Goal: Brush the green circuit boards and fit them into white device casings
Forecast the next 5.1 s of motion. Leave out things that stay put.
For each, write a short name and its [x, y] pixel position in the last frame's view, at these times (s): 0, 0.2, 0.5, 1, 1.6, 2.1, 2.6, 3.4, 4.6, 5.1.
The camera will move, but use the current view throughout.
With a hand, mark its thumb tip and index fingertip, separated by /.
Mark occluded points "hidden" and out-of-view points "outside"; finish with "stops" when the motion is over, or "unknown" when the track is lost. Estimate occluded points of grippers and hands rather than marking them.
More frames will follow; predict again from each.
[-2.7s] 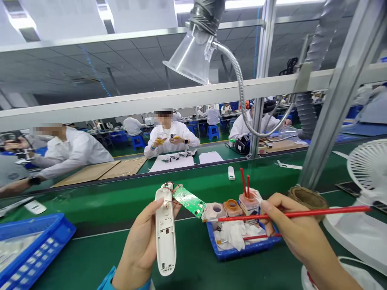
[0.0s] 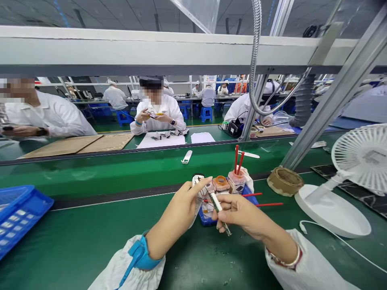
white device casing: [197, 197] [199, 191] [199, 192] [198, 205] [200, 210] [199, 214] [206, 210] [205, 214] [198, 228] [200, 227]
green circuit board with display: [218, 208] [217, 207] [216, 206] [217, 205] [214, 206] [208, 204] [216, 197] [213, 203] [212, 208] [212, 207]
left hand: [194, 195]/[210, 179] [197, 191]/[210, 186] [198, 192]/[209, 185] [196, 195]/[209, 186] [204, 194]/[211, 187] [202, 198]/[211, 203] [209, 200]/[205, 174] [205, 200]/[211, 183] [210, 202]/[214, 186] [209, 205]/[218, 185]
right hand: [218, 214]/[209, 205] [212, 214]/[206, 201] [212, 204]/[204, 195] [211, 195]/[212, 209] [208, 197]/[210, 200] [201, 205]/[210, 202] [210, 198]/[213, 194] [207, 207]/[212, 202] [209, 212]/[211, 202] [210, 211]/[213, 210]

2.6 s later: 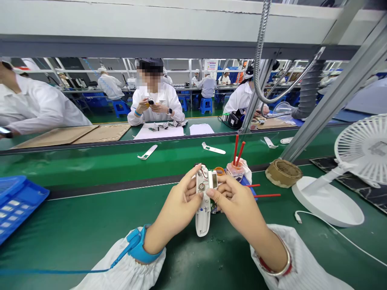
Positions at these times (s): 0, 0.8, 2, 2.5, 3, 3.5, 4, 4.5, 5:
white device casing: [203, 201] [200, 205] [193, 219] [196, 218] [199, 218] [208, 211] [209, 207] [207, 207] [206, 209]
green circuit board with display: [213, 188] [210, 195] [208, 199] [208, 198] [208, 199] [213, 198] [212, 197] [207, 197] [205, 198]
left hand: [206, 191]/[202, 165] [202, 191]/[208, 174] [206, 193]/[211, 178] [205, 197]/[215, 177] [202, 198]/[214, 178] [202, 188]/[196, 165] [208, 187]/[200, 164] [212, 189]/[201, 169] [209, 186]/[201, 168]
right hand: [207, 189]/[210, 185] [203, 198]/[209, 193] [205, 204]/[208, 193] [206, 203]/[209, 201] [206, 203]/[208, 199] [210, 198]/[210, 193] [210, 200]/[212, 186] [210, 200]/[209, 188] [209, 201]/[208, 191]

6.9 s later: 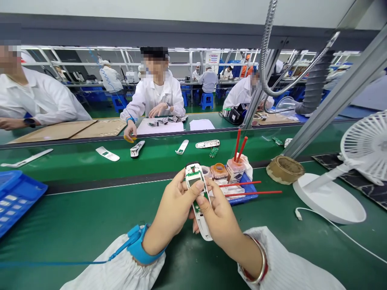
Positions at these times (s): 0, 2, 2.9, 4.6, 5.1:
red-handled brush: [233, 184] [232, 186] [272, 185] hidden hidden
white device casing: [200, 202] [197, 142] [197, 142] hidden hidden
white device casing: [207, 144] hidden [172, 195] hidden hidden
green circuit board with display: [213, 152] hidden [196, 186] hidden hidden
white device casing: [288, 143] [288, 143] [288, 143] [231, 144] [202, 154]
right hand: [197, 192]/[197, 180] [233, 179]/[228, 187] [243, 175]/[232, 180] unknown

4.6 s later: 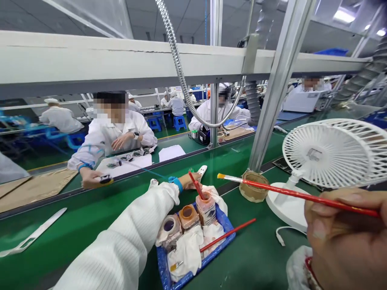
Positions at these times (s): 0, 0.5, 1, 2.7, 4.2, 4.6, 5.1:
white device casing: [201, 172] [171, 192] [162, 187] outside outside outside outside
green circuit board with display: [216, 168] [216, 168] [173, 190] hidden outside outside outside
left hand: [200, 171]/[201, 172] [170, 175]/[169, 175] [165, 171]/[166, 172] outside outside/[123, 262] outside outside/[152, 278]

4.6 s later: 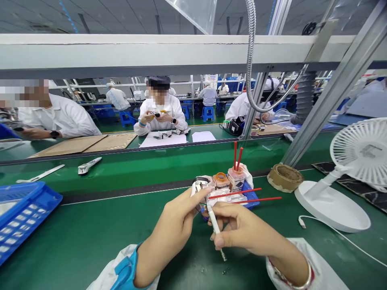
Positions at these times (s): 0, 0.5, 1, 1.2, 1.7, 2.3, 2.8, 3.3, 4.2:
white device casing: [198, 200] [196, 197] [192, 216] [193, 216] [202, 218] [200, 219] [201, 228] [212, 226] [209, 227]
green circuit board with display: [215, 228] [214, 209] [205, 208] [202, 211] [206, 209] [212, 210] [210, 211] [215, 204] [210, 203]
left hand: [193, 203]/[212, 189] [197, 204]/[210, 187] [201, 199]/[210, 198] [199, 202]/[211, 207] [203, 204]/[209, 186] [208, 207]/[212, 185] [210, 209]/[213, 183] [205, 206]/[199, 180] [209, 206]/[205, 179]
right hand: [214, 245]/[209, 231] [207, 203]/[201, 201] [197, 207]/[203, 183] [195, 216]/[200, 189] [208, 215]/[208, 189] [217, 210]/[209, 186] [214, 211]/[205, 188] [218, 203]/[213, 181] [215, 202]/[206, 184]

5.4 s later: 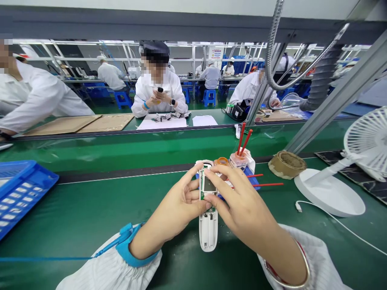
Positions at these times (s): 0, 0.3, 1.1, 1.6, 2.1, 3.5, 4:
white device casing: [208, 207] [209, 205] [208, 205] [204, 211] [207, 213] stops
green circuit board with display: [209, 190] [210, 190] [209, 197] [203, 207] [208, 206] [211, 207] [209, 211]
left hand: [214, 202]/[203, 162] [215, 201]/[201, 160] [201, 181]/[203, 163] [200, 188]/[204, 171] [200, 189]/[201, 177] [203, 183]/[207, 166] [206, 189]/[208, 168]
right hand: [215, 190]/[205, 173] [216, 192]/[210, 171] [216, 200]/[220, 178] [209, 210]/[217, 200] [211, 209]/[221, 199] [215, 208]/[223, 185] [210, 220]/[229, 192]

